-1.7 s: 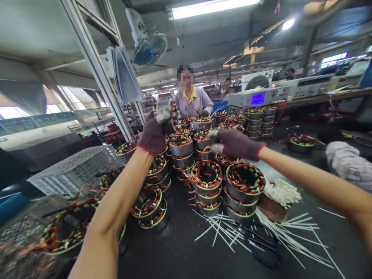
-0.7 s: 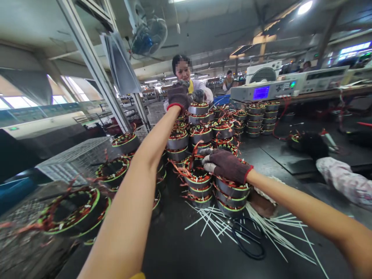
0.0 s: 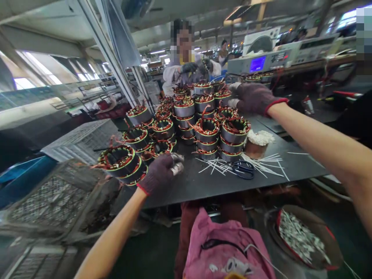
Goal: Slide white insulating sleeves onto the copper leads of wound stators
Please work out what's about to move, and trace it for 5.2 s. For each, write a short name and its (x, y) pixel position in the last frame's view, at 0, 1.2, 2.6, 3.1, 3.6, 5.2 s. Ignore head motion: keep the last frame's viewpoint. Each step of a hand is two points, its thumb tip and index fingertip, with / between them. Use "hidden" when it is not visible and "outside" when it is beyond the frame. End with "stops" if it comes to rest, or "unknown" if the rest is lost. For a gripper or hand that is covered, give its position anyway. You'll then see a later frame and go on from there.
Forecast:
copper-wound stator: (184, 108) (184, 108) hidden hidden hidden (196, 172)
left hand: (180, 166)/(182, 163) (200, 149)/(196, 140) unknown
right hand: (224, 108)/(223, 95) (201, 165)/(197, 165) (217, 160)/(216, 154) (218, 161)/(216, 157) (198, 172)/(194, 164) (218, 167)/(215, 165)

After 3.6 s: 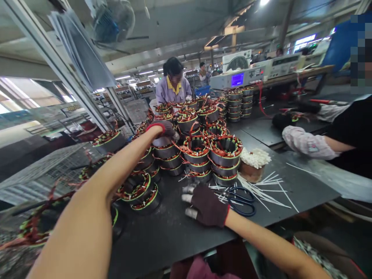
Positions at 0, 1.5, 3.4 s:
right hand: (187, 214)/(182, 201) (213, 200)/(210, 196) (185, 238)/(186, 225)

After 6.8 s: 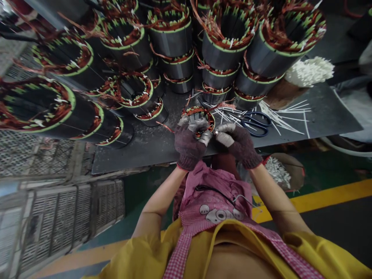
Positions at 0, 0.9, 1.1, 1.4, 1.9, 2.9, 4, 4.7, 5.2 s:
white insulating sleeve: (213, 133) (213, 129) (213, 128) (212, 126) (210, 118) (205, 100) hidden hidden hidden
white insulating sleeve: hidden hidden hidden hidden hidden (317, 91) (219, 143) (213, 138) (213, 134)
left hand: (207, 131)/(204, 125) (208, 130)/(208, 129) (209, 133)/(208, 129) (208, 133)/(204, 130) (208, 140)/(205, 129) (209, 137)/(208, 131) (209, 138)/(202, 134) (211, 132)/(210, 133) (210, 133)/(210, 133)
right hand: (216, 135)/(214, 136) (215, 130)/(214, 132) (223, 124)/(218, 122) (213, 131)/(216, 140) (216, 135)/(207, 131) (312, 90)/(306, 90) (230, 160)/(227, 161) (216, 140)/(216, 142) (213, 133)/(213, 135)

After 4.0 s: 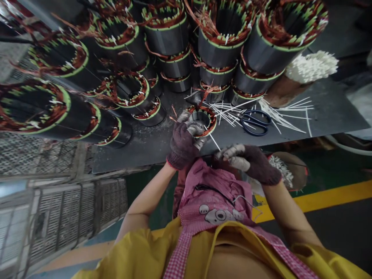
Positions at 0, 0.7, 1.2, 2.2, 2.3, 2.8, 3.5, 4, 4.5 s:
white insulating sleeve: (215, 143) (209, 137) (211, 133) (218, 113) (222, 111) (220, 92) (204, 86) stops
white insulating sleeve: hidden hidden hidden hidden hidden hidden (221, 123) (216, 145) (210, 135)
left hand: (206, 138)/(199, 133) (208, 131)/(207, 133) (207, 133)/(207, 133) (198, 127)/(195, 115) (198, 134)/(199, 123) (203, 136)/(204, 130) (208, 136)/(201, 125) (206, 138)/(204, 122) (203, 132)/(196, 119)
right hand: (226, 160)/(223, 161) (212, 140)/(212, 142) (210, 133)/(210, 134) (220, 132)/(220, 133) (219, 132)/(218, 133) (310, 83)/(311, 82) (229, 155)/(226, 153) (232, 168)/(231, 168) (211, 138)/(210, 139)

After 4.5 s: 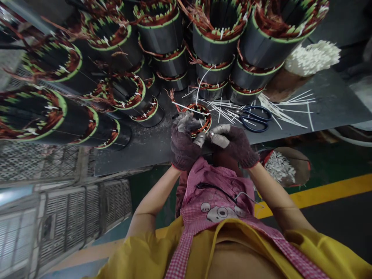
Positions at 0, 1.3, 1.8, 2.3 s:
white insulating sleeve: (201, 83) (199, 84) (200, 88) (195, 87)
white insulating sleeve: (209, 133) (223, 137) hidden hidden
left hand: (202, 131)/(194, 118) (208, 133)/(205, 129) (206, 133)/(204, 126) (205, 136)/(202, 127)
right hand: (210, 137)/(209, 138) (216, 127)/(215, 119) (214, 124)/(212, 128) (251, 124)/(252, 126)

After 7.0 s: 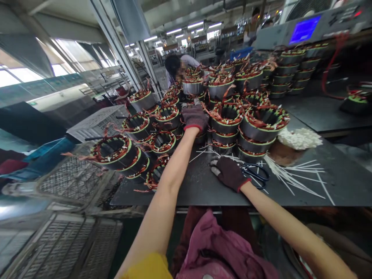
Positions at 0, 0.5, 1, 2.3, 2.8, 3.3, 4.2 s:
copper-wound stator: (195, 115) (195, 113) (209, 164) (214, 173) (213, 174) (213, 174) hidden
left hand: (204, 115)/(201, 110) (201, 115)/(198, 114) (216, 171)/(212, 166) (217, 180)/(216, 182) (185, 175)/(189, 171) (214, 193)/(213, 181) unknown
right hand: (211, 168)/(209, 165) (213, 162)/(211, 158) (216, 160)/(211, 156) (229, 173)/(227, 177) (210, 190)/(212, 180) (211, 186)/(216, 186) (300, 144)/(300, 143)

